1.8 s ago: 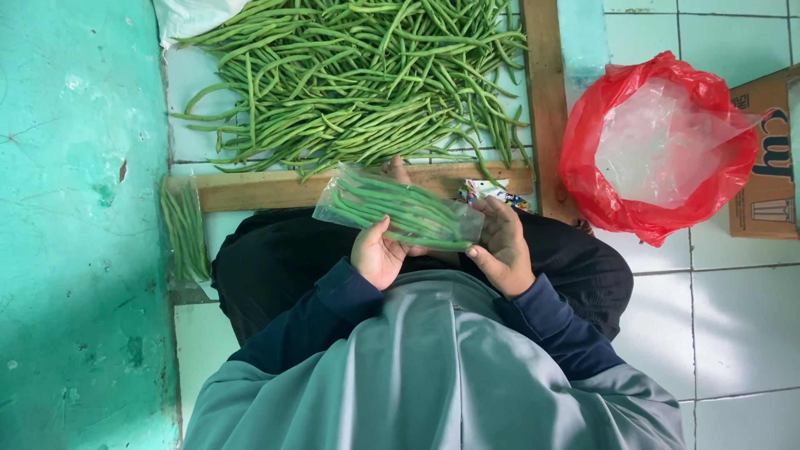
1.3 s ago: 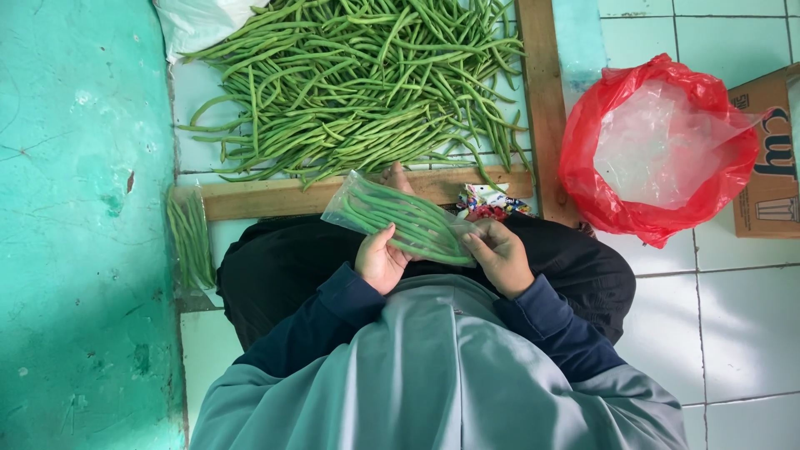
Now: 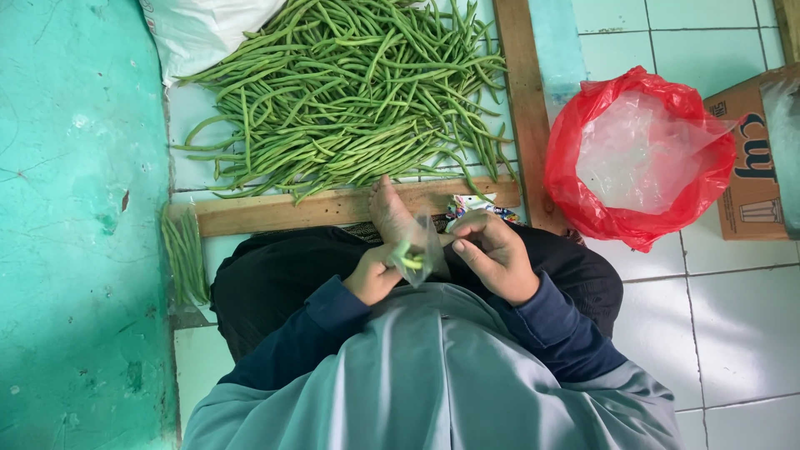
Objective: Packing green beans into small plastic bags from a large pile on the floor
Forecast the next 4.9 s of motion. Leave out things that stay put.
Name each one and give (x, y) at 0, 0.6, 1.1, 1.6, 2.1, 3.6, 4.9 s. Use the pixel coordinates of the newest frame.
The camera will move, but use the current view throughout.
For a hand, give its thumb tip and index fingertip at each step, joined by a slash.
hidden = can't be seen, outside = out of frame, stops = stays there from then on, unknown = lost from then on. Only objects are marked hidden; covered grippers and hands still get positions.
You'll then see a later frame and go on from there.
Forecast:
clear plastic bag full of green beans: (415, 254) (425, 241) (423, 244) (410, 219) (409, 224) (409, 221) (425, 213)
left hand: (422, 267)/(422, 246) (412, 245)/(413, 254) (424, 235)/(429, 242) (398, 212)/(410, 212) (412, 219)/(412, 216) (410, 234)/(407, 222) (413, 202)/(419, 199)
right hand: (457, 241)/(458, 236) (460, 213)/(451, 207) (453, 230)/(461, 224) (432, 222)/(433, 201) (420, 230)/(425, 228) (423, 230)/(427, 227) (426, 198)/(439, 188)

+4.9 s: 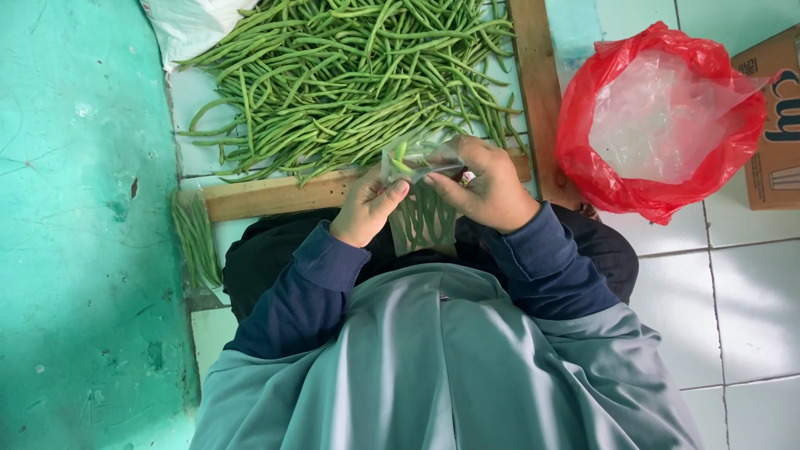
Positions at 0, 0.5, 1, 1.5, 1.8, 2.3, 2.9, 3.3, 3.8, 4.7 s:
clear plastic bag full of green beans: (421, 190) (412, 197) (423, 187) (382, 178) (311, 192) (254, 183) (155, 217) (211, 255) (233, 261) (228, 249)
left hand: (409, 179)/(415, 176) (392, 174)/(401, 154) (421, 198)/(420, 190) (374, 188)/(372, 188) (318, 195)/(316, 189) (277, 220)/(264, 208) (275, 291)/(282, 291) (265, 308)/(268, 309) (272, 319)/(267, 319) (272, 268)/(268, 259)
right hand: (422, 175)/(435, 163) (429, 196)/(441, 170) (438, 196)/(445, 196) (393, 196)/(391, 178) (332, 201)/(319, 166) (271, 157)/(272, 157) (196, 189)/(192, 195) (225, 222)/(225, 226) (253, 232)/(249, 220) (390, 229)/(387, 218)

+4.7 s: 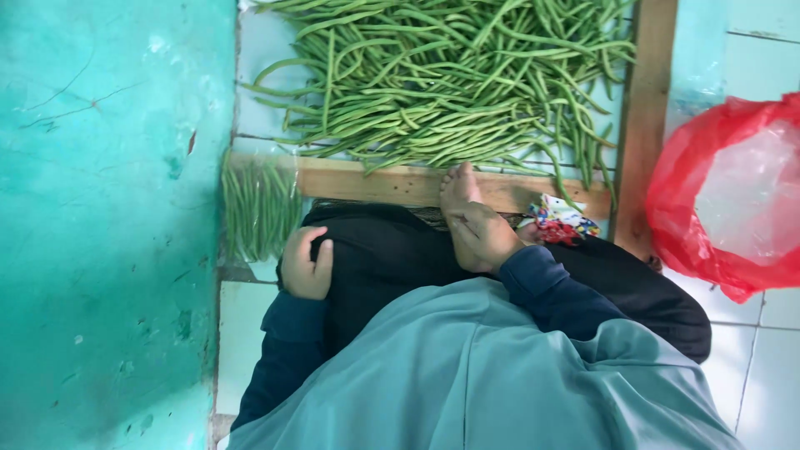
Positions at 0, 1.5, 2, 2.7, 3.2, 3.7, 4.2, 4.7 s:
small clear plastic bag: hidden hidden (708, 207) outside (594, 231) (548, 214) (546, 251) (521, 215)
left hand: (328, 240)/(325, 229) (650, 232)/(658, 221) (662, 227)/(668, 219) (623, 241)/(638, 230) (563, 253)/(562, 246) (513, 251)/(512, 247) (533, 285)/(528, 290) (476, 225)/(480, 229)
right hand: (450, 224)/(448, 212) (716, 197)/(736, 192) (675, 198)/(701, 194) outside (642, 226)/(640, 233) (642, 219)/(625, 190) (584, 196)/(564, 192) (592, 194)/(591, 197)

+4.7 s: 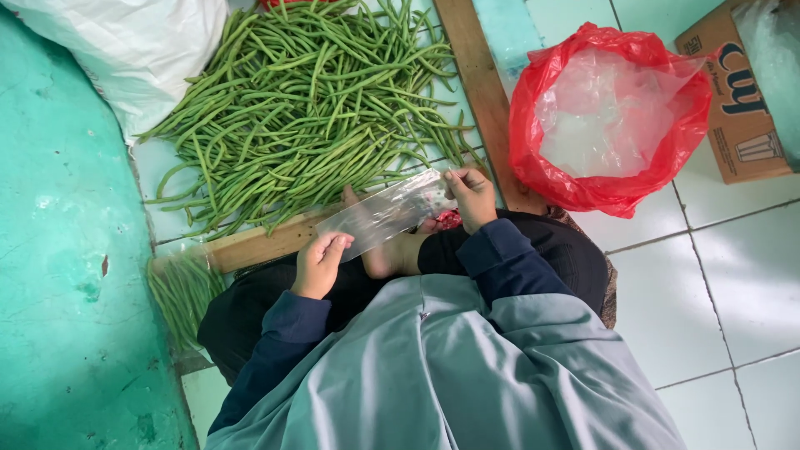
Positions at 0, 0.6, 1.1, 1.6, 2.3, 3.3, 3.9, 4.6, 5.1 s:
small clear plastic bag: (388, 212) (405, 212) (404, 220) (408, 212) (401, 213) (385, 217) (358, 226) (340, 273) (339, 263)
left hand: (342, 236)/(351, 238) (364, 244)/(361, 236) (344, 227)/(345, 234) (345, 226)/(341, 223) (332, 229)/(334, 225) (329, 227)/(330, 237) (285, 238)/(243, 226) (341, 275)/(329, 240) (337, 288)/(340, 289)
right hand: (447, 172)/(449, 175) (470, 172)/(477, 171) (459, 178)/(471, 178) (472, 170)/(473, 165) (460, 175)/(459, 187) (450, 185)/(450, 196) (416, 214)/(418, 212) (346, 295)/(353, 286) (359, 280)/(361, 270)

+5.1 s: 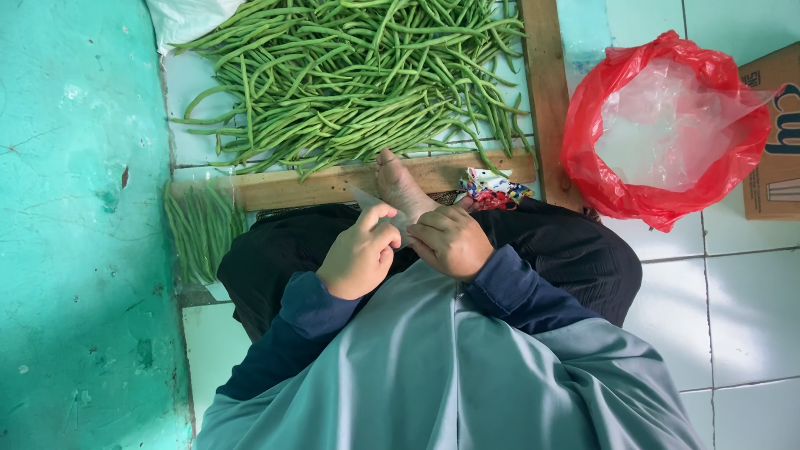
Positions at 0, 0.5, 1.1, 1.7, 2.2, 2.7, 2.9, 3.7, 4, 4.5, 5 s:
small clear plastic bag: (390, 217) (383, 222) (394, 227) (346, 185) (363, 153) (383, 159) (384, 181) (429, 209) (409, 213) (351, 190) (346, 181)
green bean: hidden hidden hidden (499, 140) (494, 137) (497, 129) (509, 124) (513, 224) (414, 220) (348, 199) (339, 175)
left hand: (383, 242)/(389, 244) (369, 238)/(393, 218) (359, 237)/(390, 213) (309, 194)/(332, 169) (323, 165)/(342, 138) (344, 174)/(365, 149) (350, 191)/(370, 165) (416, 199)/(446, 174) (387, 205)/(419, 183) (315, 193)/(336, 164) (309, 192)/(324, 164)
right hand: (407, 238)/(409, 229) (399, 246)/(397, 236) (409, 228)/(410, 218) (499, 170)/(503, 168) (493, 165)/(505, 160) (507, 151)/(511, 153) (527, 139)/(533, 135) (537, 255)/(556, 253) (474, 232)/(478, 215) (458, 204)/(461, 199) (439, 210)/(442, 207)

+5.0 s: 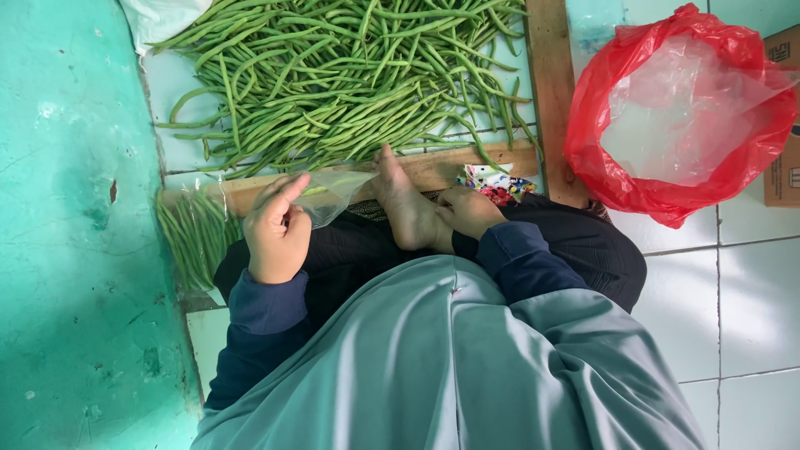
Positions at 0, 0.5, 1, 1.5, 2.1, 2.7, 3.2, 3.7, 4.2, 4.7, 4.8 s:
small clear plastic bag: (330, 194) (324, 186) (302, 189) (310, 205) (362, 200) (372, 252) (349, 211) (339, 169) (325, 152) (327, 174) (333, 176)
green bean: (322, 189) (316, 178) (299, 176) (306, 198) (359, 202) hidden hidden hidden hidden hidden hidden
long curved green bean: (475, 138) (475, 138) (466, 127) (445, 157) (498, 232) (365, 262) (347, 208) (339, 135) (326, 111) (326, 173) (331, 183)
green bean: hidden hidden hidden hidden hidden hidden hidden hidden (447, 122) (459, 144) (470, 147)
left hand: (293, 207)/(306, 178) (286, 203)/(295, 172) (265, 221)/(265, 183) (275, 232)/(274, 194) (333, 203)/(350, 167) (332, 251)/(365, 226) (310, 218)/(329, 188) (297, 187)/(310, 153) (283, 176)/(293, 137) (302, 187)/(309, 147) (309, 192)/(315, 154)
right hand: (436, 208)/(440, 204) (446, 155)/(448, 148) (446, 158)/(455, 148) (464, 163)/(459, 154) (572, 274)/(568, 248) (474, 231)/(472, 206) (450, 181)/(451, 172) (421, 148)/(424, 141) (440, 145)/(438, 140) (473, 165)/(474, 148) (485, 165)/(487, 155)

